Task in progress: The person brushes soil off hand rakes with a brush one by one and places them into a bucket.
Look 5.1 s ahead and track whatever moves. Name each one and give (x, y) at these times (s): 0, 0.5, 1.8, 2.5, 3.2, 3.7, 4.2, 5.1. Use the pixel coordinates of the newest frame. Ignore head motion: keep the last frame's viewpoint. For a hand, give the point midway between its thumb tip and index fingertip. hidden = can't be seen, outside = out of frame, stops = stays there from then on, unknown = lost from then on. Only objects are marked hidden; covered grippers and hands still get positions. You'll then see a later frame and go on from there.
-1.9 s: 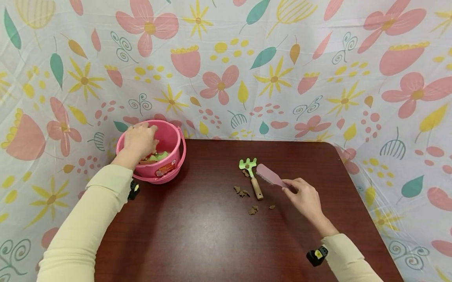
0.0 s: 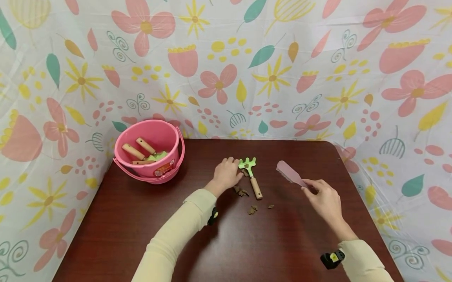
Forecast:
pink cleaning brush: (295, 177) (293, 178) (292, 180) (290, 181) (287, 182) (279, 180) (267, 181) (245, 177)
green hand rake with wooden handle: (252, 177) (252, 176) (247, 175) (241, 172) (236, 173) (231, 171) (225, 173) (221, 179)
left hand: (248, 168) (263, 179) (256, 183) (247, 174) (241, 177) (234, 178) (227, 179) (222, 186)
right hand: (311, 185) (309, 186) (307, 188) (304, 189) (302, 189) (295, 188) (282, 188) (259, 183)

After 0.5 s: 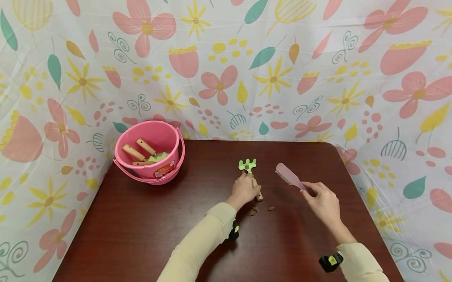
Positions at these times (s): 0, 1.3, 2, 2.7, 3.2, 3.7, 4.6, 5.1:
pink cleaning brush: (294, 179) (292, 181) (291, 183) (288, 183) (280, 181) (268, 183) (246, 179) (241, 177)
green hand rake with wooden handle: (252, 177) (248, 176) (241, 173) (236, 174) (232, 172) (226, 175) (222, 180) (222, 182)
left hand: (263, 181) (257, 184) (247, 175) (242, 178) (234, 179) (228, 180) (223, 187) (223, 189)
right hand: (309, 187) (307, 190) (305, 190) (302, 190) (295, 190) (283, 189) (259, 185) (255, 183)

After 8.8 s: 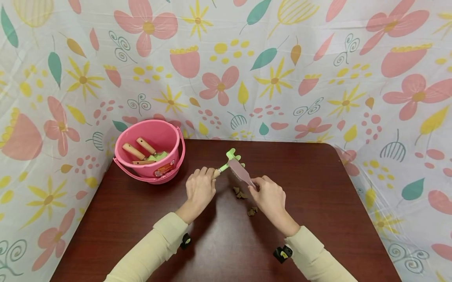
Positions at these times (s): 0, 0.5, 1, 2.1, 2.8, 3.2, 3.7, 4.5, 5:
pink cleaning brush: (245, 175) (245, 176) (242, 169) (244, 173) (246, 178) (243, 170) (245, 178) (254, 177) (254, 174)
right hand: (258, 184) (258, 183) (255, 177) (257, 181) (260, 185) (256, 179) (258, 185) (269, 185) (269, 181)

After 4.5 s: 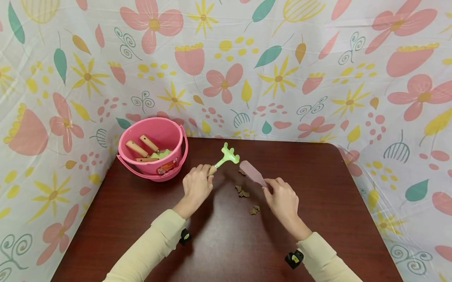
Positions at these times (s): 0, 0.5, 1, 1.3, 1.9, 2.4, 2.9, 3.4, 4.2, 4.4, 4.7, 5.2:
pink cleaning brush: (257, 176) (258, 172) (259, 170) (255, 169) (251, 169) (254, 171) (257, 172) (253, 169) (250, 171) (256, 170) (259, 170) (263, 173)
green hand rake with wooden handle: (216, 166) (217, 172) (224, 174) (227, 176) (232, 180) (230, 181) (228, 179) (229, 179) (231, 180) (230, 180) stops
left hand: (218, 172) (222, 177) (230, 182) (234, 184) (239, 187) (237, 188) (235, 187) (237, 187) (238, 188) (237, 188) stops
right hand: (272, 184) (272, 180) (274, 178) (270, 177) (265, 176) (269, 178) (272, 179) (268, 176) (265, 177) (270, 176) (273, 177) (278, 180)

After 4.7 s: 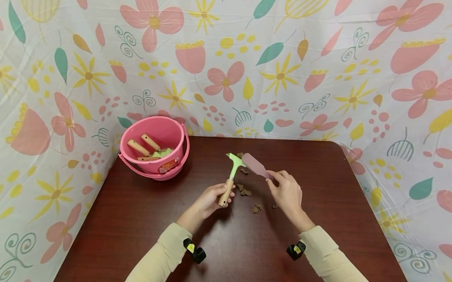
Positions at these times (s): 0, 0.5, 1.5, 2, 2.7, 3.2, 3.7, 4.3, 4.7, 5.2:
pink cleaning brush: (261, 169) (265, 172) (267, 171) (267, 173) (270, 175) (271, 176) (271, 175) stops
green hand rake with wooden handle: (231, 179) (229, 179) (225, 181) (219, 176) (206, 164) (197, 156) (180, 142) (158, 131) (149, 132) (148, 136)
left hand: (238, 187) (236, 186) (232, 189) (225, 183) (209, 169) (196, 158) (179, 145) (156, 134) (148, 134) (150, 135)
right hand: (275, 175) (280, 179) (281, 178) (283, 179) (285, 180) (286, 181) (286, 181) (288, 182) stops

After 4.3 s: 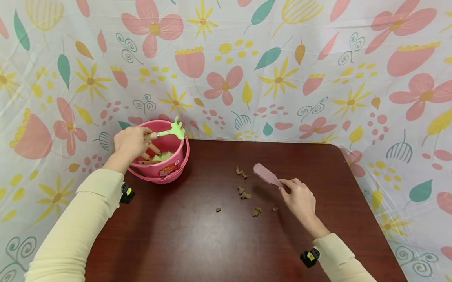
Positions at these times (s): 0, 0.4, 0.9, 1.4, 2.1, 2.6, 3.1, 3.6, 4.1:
pink cleaning brush: (272, 178) (272, 178) (274, 178) (276, 178) (277, 178) (278, 177) (280, 176) (282, 175) (285, 176)
green hand rake with wooden handle: (158, 134) (149, 135) (148, 139) (151, 146) (151, 158) stops
left hand: (156, 137) (149, 137) (150, 138) (148, 145) (153, 153) (152, 145) (164, 145) (174, 146) (181, 149)
right hand: (287, 184) (287, 183) (290, 184) (291, 184) (293, 184) (293, 184) (296, 185) stops

